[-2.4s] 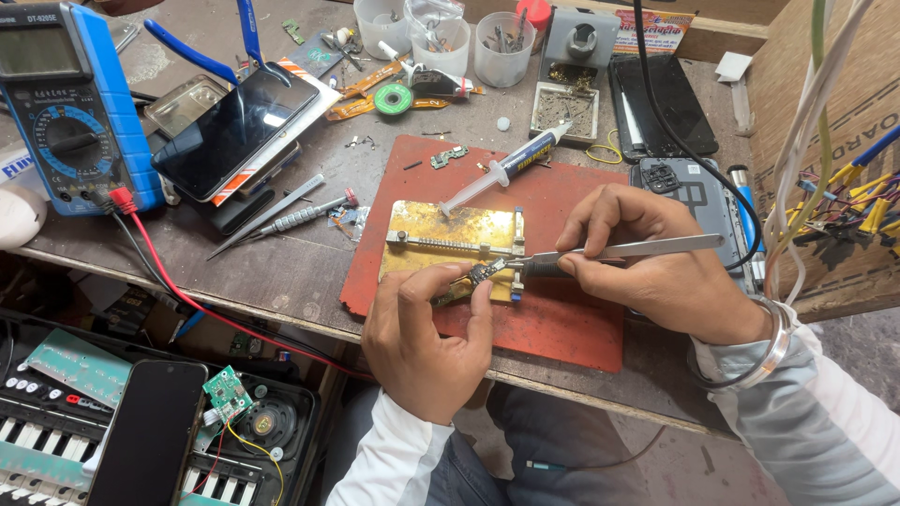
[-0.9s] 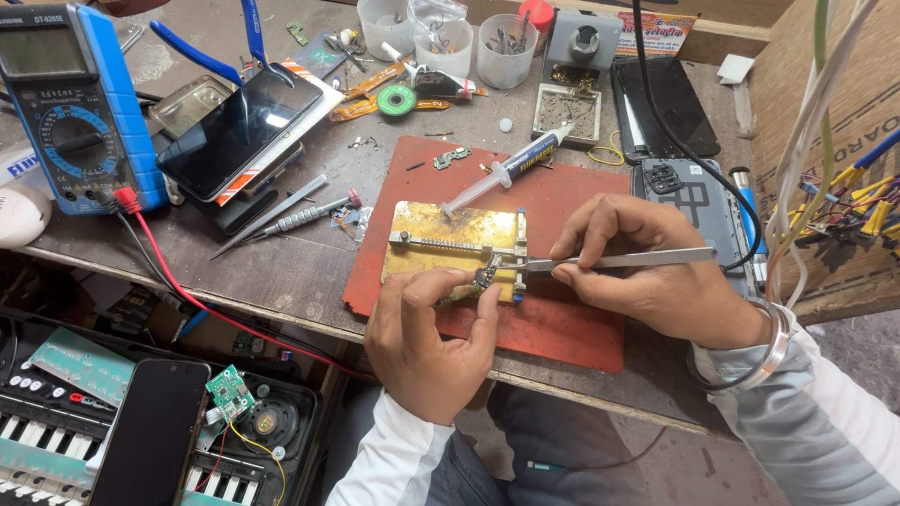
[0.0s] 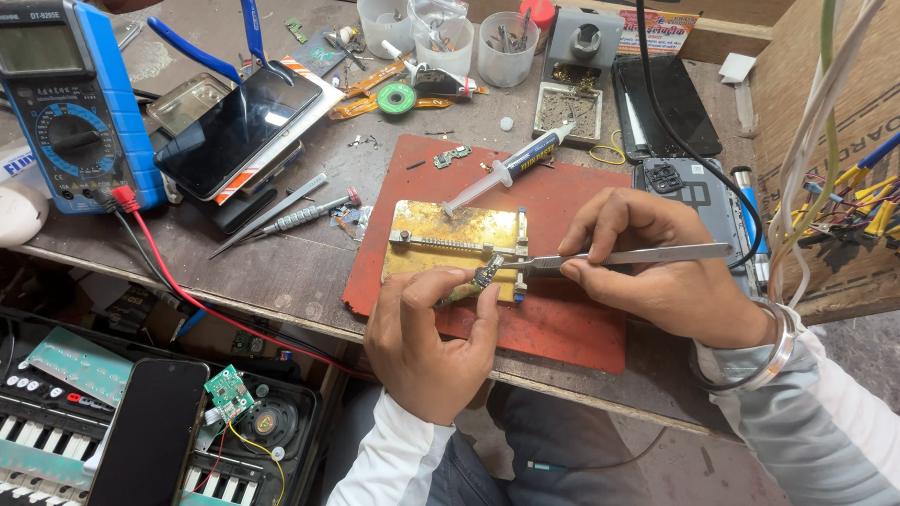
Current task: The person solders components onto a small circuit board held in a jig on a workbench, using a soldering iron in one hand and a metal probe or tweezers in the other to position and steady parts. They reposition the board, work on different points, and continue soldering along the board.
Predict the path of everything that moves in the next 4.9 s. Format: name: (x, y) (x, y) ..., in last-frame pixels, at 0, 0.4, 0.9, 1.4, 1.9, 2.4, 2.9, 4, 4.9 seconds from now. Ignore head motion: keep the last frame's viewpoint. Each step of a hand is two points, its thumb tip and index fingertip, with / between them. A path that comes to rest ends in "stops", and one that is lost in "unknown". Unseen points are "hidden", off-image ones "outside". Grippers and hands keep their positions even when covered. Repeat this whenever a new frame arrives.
metal tweezers: (617, 257) (626, 252) (616, 254) (620, 253) (633, 245) (634, 244) (643, 237) (641, 414) (375, 389)
small dark circuit board: (487, 273) (485, 271) (487, 271) (485, 273) (490, 286) (487, 292) (487, 298) (488, 323) (488, 323)
left hand: (491, 286)/(453, 275) (485, 285)/(450, 275) (485, 284)/(451, 273) (483, 284)/(450, 275) (483, 297)/(455, 284) (480, 305)/(461, 281) (476, 310)/(464, 284) (487, 362)/(487, 342) (443, 367)/(448, 346)
right hand: (573, 273)/(604, 264) (578, 265)/(614, 257) (571, 270)/(604, 262) (573, 267)/(607, 258) (580, 256)/(615, 248) (583, 254)/(618, 247) (589, 244)/(622, 239) (595, 405)/(623, 393) (588, 299)/(600, 261)

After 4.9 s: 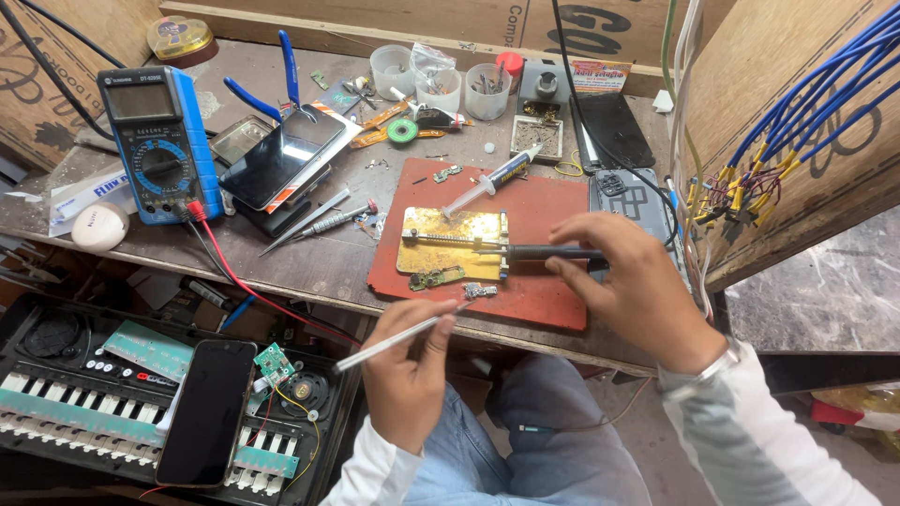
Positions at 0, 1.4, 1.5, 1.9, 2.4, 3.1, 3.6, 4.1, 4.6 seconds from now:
metal tweezers: (401, 336) (418, 267) (432, 281) (449, 282) (448, 277) (463, 279) (443, 259) (463, 252) (384, 211)
soldering iron: (562, 253) (782, 336) (784, 344) (664, 283) (633, 277) stops
small dark circuit board: (480, 291) (480, 291) (480, 291) (483, 292) (477, 285) (472, 274) (473, 269) stops
left hand: (450, 318)/(453, 305) (452, 285)/(435, 278) (459, 289)/(446, 278) (465, 296)/(451, 288) (469, 300)/(452, 285) (480, 292)/(452, 277) (476, 279)/(449, 263) (474, 277)/(453, 258) (389, 237)/(408, 249)
right hand: (551, 268)/(558, 241) (729, 309)/(781, 273) (709, 311)/(731, 280) (600, 278)/(600, 264) (578, 267)/(580, 255) stops

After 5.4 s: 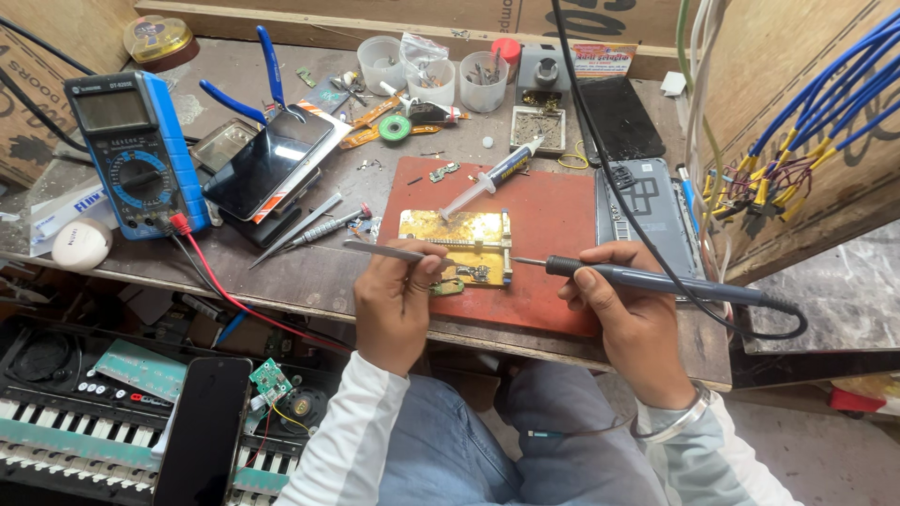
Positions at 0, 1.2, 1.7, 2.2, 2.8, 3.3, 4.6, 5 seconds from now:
soldering iron: (640, 280) (638, 282) (609, 305) (593, 320) (574, 331) stops
right hand: (584, 273)/(586, 258) (571, 284)/(584, 258) (537, 273)/(559, 270) (517, 288)/(528, 282) (506, 306)/(522, 294) stops

